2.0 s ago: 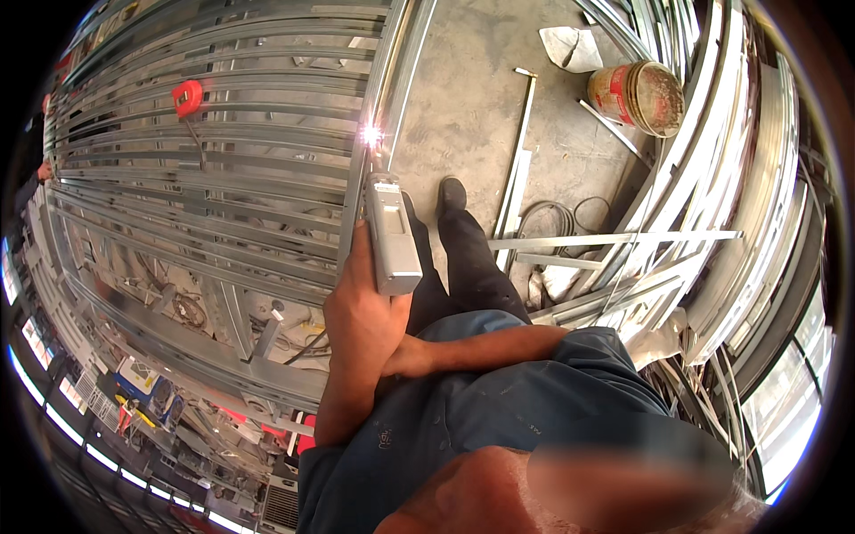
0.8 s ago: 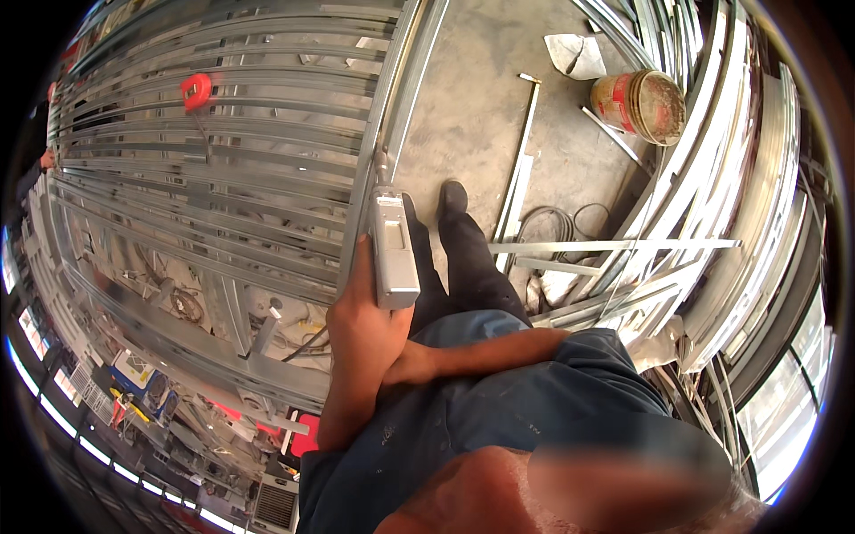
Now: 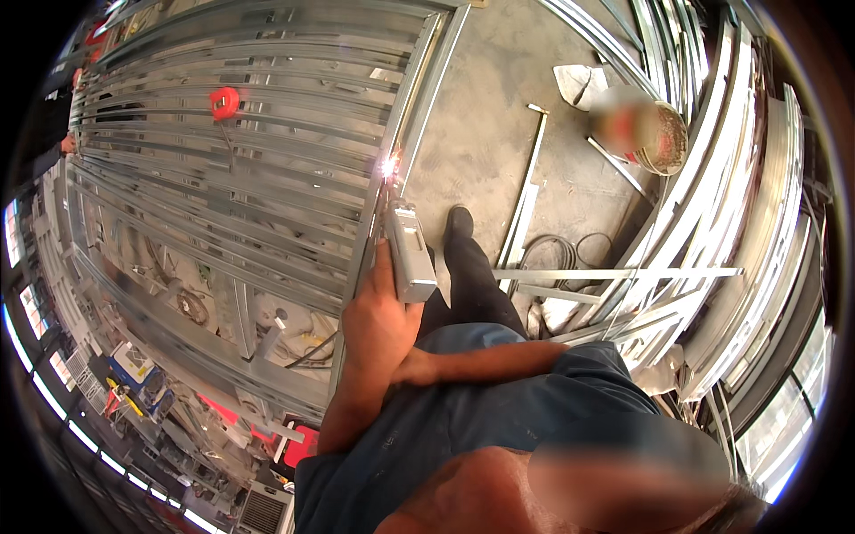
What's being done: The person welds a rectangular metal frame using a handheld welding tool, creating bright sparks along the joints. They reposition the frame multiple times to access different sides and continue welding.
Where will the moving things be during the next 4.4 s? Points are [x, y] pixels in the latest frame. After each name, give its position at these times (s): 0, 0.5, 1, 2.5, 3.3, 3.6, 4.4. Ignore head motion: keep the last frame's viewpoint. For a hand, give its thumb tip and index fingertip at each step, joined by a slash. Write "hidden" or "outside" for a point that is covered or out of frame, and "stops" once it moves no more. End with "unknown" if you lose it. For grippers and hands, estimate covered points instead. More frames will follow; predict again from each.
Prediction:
silver handheld welding gun: [409, 244] [409, 255] [366, 219] [266, 106] [370, 66] [372, 63] [382, 56]
left hand: [415, 294]/[381, 241] [417, 307]/[386, 253] [389, 268]/[378, 246] [270, 149]/[260, 115] [368, 96]/[375, 74] [372, 92]/[377, 71] [392, 78]/[391, 71]
right hand: [381, 381]/[361, 367] [380, 392]/[365, 380] [365, 382]/[358, 359] [469, 69]/[442, 80] [469, 80]/[441, 86] stops

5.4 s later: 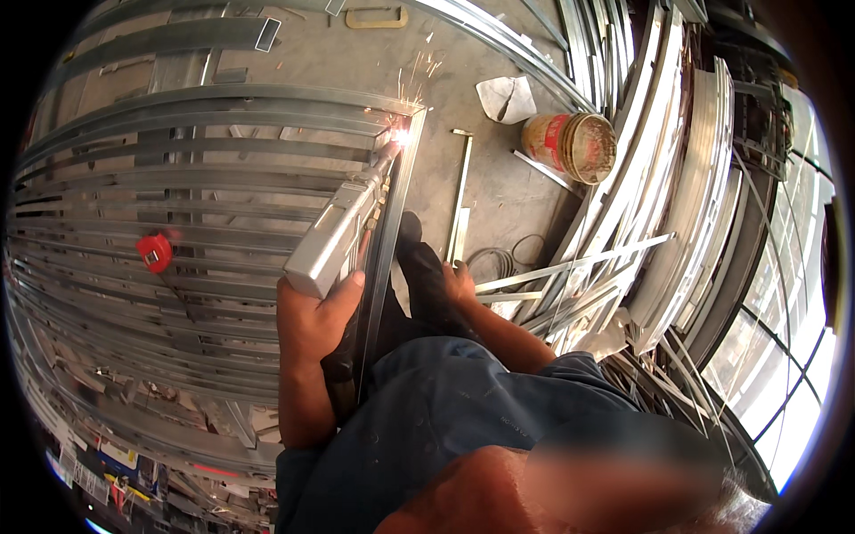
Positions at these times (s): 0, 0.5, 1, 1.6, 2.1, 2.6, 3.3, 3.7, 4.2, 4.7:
silver handheld welding gun: [334, 234] [334, 233] [335, 232] [341, 238] [340, 239] [340, 238] [286, 295] [311, 266] [328, 237] [335, 235]
left hand: [357, 273]/[351, 248] [357, 275]/[354, 246] [357, 274]/[353, 249] [362, 278]/[355, 265] [362, 278]/[355, 264] [358, 278]/[351, 265] [314, 337]/[286, 297] [329, 312]/[317, 271] [346, 276]/[343, 248] [351, 275]/[352, 256]

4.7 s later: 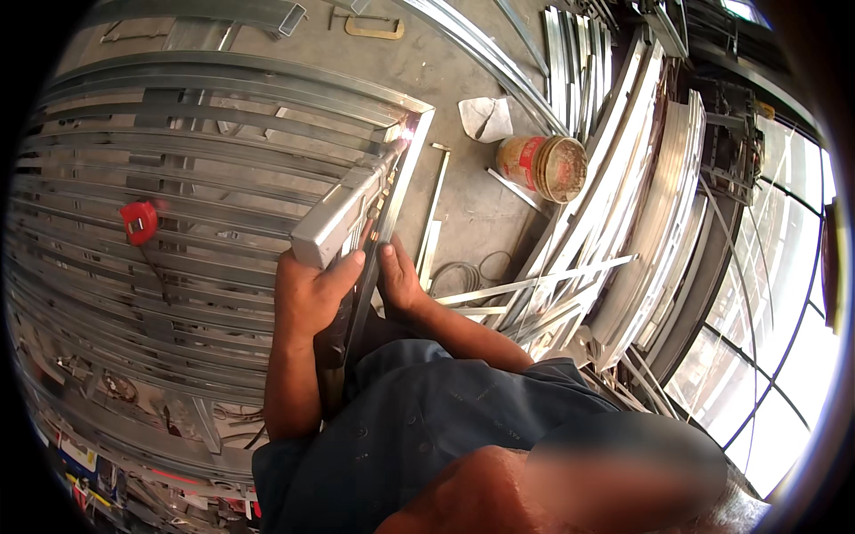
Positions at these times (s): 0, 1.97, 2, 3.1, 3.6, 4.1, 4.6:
silver handheld welding gun: [342, 214] [304, 356] [299, 379] [304, 445] [291, 421] [292, 436] [284, 432]
rectangular slatted metal frame: [144, 274] [144, 274] [144, 274] [117, 268] [118, 252] [118, 283] [120, 297]
left hand: [354, 255]/[356, 236] [334, 397]/[286, 367] [332, 407]/[279, 381] [328, 434]/[301, 449] [310, 412]/[289, 427] [305, 428]/[288, 440] [300, 424]/[282, 436]
right hand: [388, 246]/[371, 226] [381, 227]/[371, 220] [378, 225]/[371, 217] [361, 166]/[368, 167] [358, 156]/[370, 149] [343, 191]/[357, 188] [347, 193]/[361, 187]

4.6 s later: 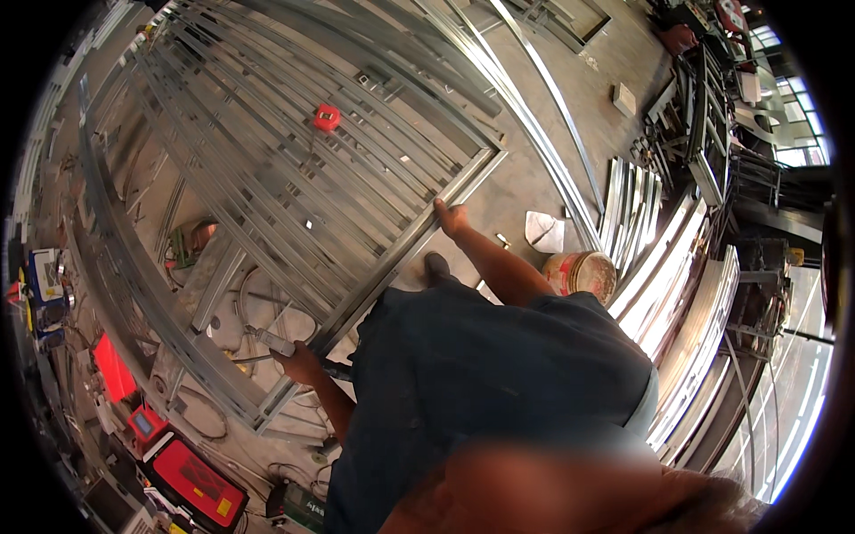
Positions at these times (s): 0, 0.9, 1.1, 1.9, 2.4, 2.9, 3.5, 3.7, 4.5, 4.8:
rectangular slatted metal frame: [256, 155] [245, 166] [245, 166] [245, 166] [247, 163] [248, 190] [253, 190] [256, 179] [249, 168] [250, 173]
right hand: [435, 200]/[442, 208] [455, 222]/[454, 230] [448, 216]/[446, 224] [355, 216]/[354, 215] [378, 216]/[378, 216] [382, 231]/[380, 229] [381, 240]/[380, 237] [381, 236]/[380, 234] [379, 246]/[378, 242] [379, 246]/[376, 240]

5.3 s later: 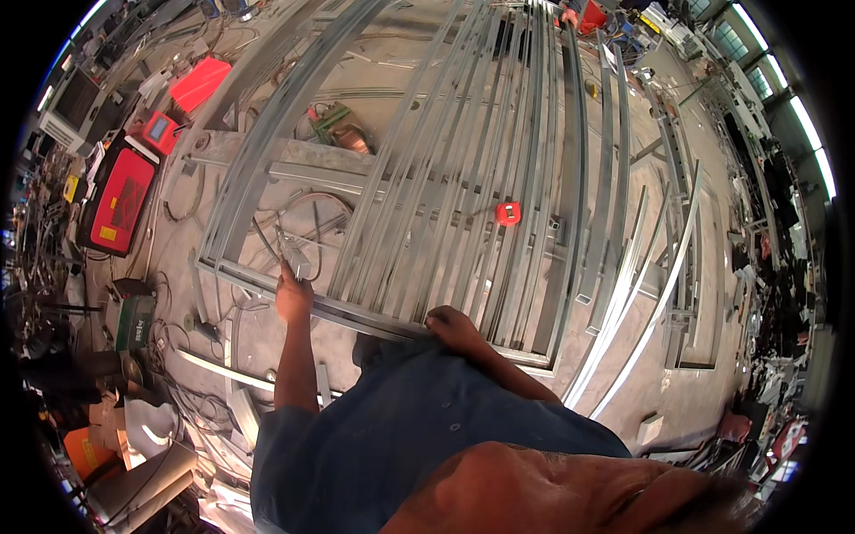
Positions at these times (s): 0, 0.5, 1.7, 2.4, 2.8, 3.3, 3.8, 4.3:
rectangular slatted metal frame: [425, 174] [449, 185] [411, 170] stops
right hand: [430, 322]/[431, 318] [426, 323]/[428, 319] [339, 194]/[347, 178] [348, 199]/[352, 184] [327, 192]/[324, 157] [332, 181]/[322, 158] [332, 209]/[337, 182] [324, 328]/[327, 301]

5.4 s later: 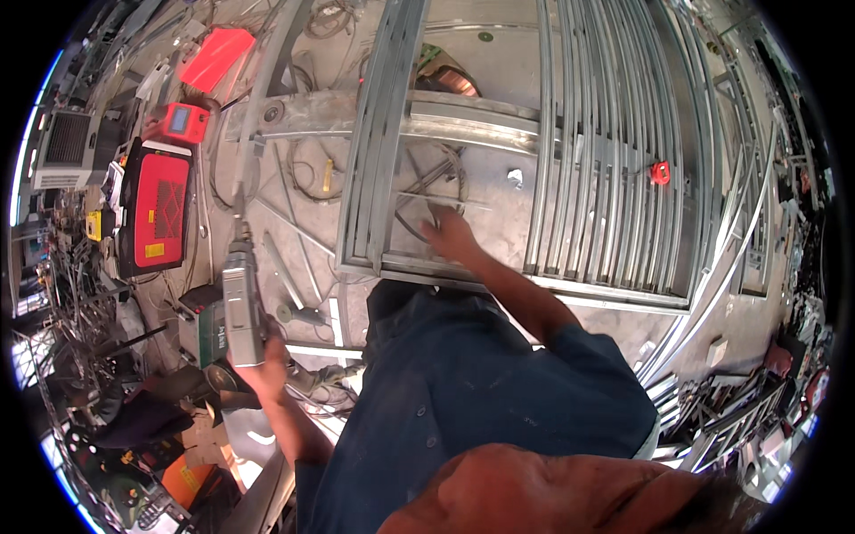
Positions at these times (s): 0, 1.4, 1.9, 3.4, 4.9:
silver handheld welding gun: [242, 302] [241, 123] [262, 108] [239, 88] [312, 71]
left hand: [270, 323]/[254, 309] [249, 127]/[244, 127] [269, 116]/[256, 106] [245, 87]/[243, 90] [308, 99]/[295, 81]
right hand: [422, 225]/[431, 206] [415, 143]/[420, 156] [418, 148]/[422, 161] [424, 143]/[420, 158] [417, 143]/[419, 163]

